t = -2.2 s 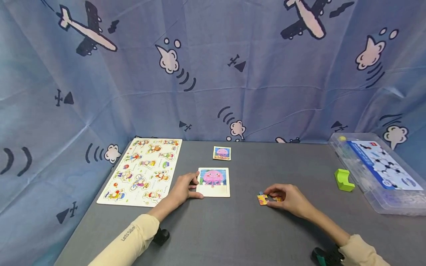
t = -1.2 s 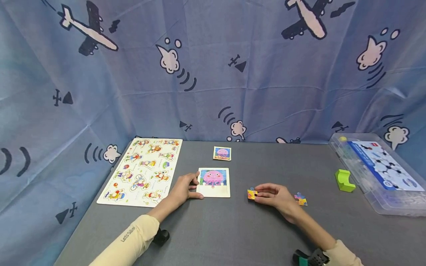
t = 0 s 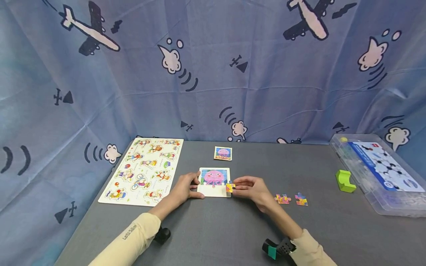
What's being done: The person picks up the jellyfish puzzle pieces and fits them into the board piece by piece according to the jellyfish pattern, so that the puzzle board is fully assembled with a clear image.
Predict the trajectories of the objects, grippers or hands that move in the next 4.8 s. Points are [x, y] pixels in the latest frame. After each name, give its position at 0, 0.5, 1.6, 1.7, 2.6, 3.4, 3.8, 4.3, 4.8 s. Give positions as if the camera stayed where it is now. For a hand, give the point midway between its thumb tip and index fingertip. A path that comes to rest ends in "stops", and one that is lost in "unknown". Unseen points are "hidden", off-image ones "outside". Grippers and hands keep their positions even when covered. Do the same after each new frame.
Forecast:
yellow and orange corner puzzle piece: [230, 188] [215, 187] [205, 189] stops
right hand: [241, 187] [225, 185] [215, 188] [215, 188] [215, 183] [247, 178] [267, 176] [286, 182] [291, 194]

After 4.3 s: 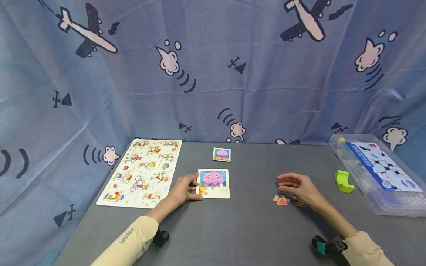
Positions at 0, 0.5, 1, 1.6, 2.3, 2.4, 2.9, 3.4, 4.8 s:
pink and orange edge puzzle piece: [281, 200] [281, 200] [281, 199] [278, 193] [268, 191] [267, 190] [256, 189] [244, 188] [213, 189]
right hand: [285, 183] [290, 194] [289, 198] [287, 192] [279, 190] [277, 190] [266, 188] [254, 187] [222, 188]

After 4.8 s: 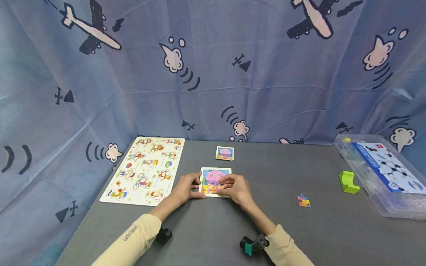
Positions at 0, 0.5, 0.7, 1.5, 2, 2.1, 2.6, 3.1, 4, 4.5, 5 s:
right hand: [225, 187] [224, 189] [224, 188] [224, 186] [224, 185] [224, 186] [224, 185] [241, 181] [303, 184] [312, 198] [309, 195]

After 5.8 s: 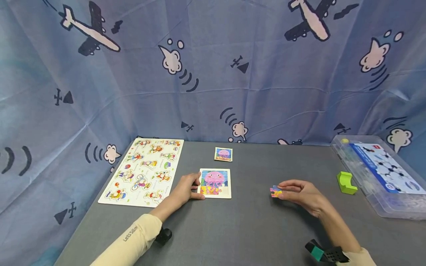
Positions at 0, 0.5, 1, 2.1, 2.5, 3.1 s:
blue, pink and yellow corner puzzle piece: [276, 192] [258, 187] [242, 184] [224, 189] stops
right hand: [284, 190] [266, 186] [250, 183] [232, 189] [232, 189] [228, 188]

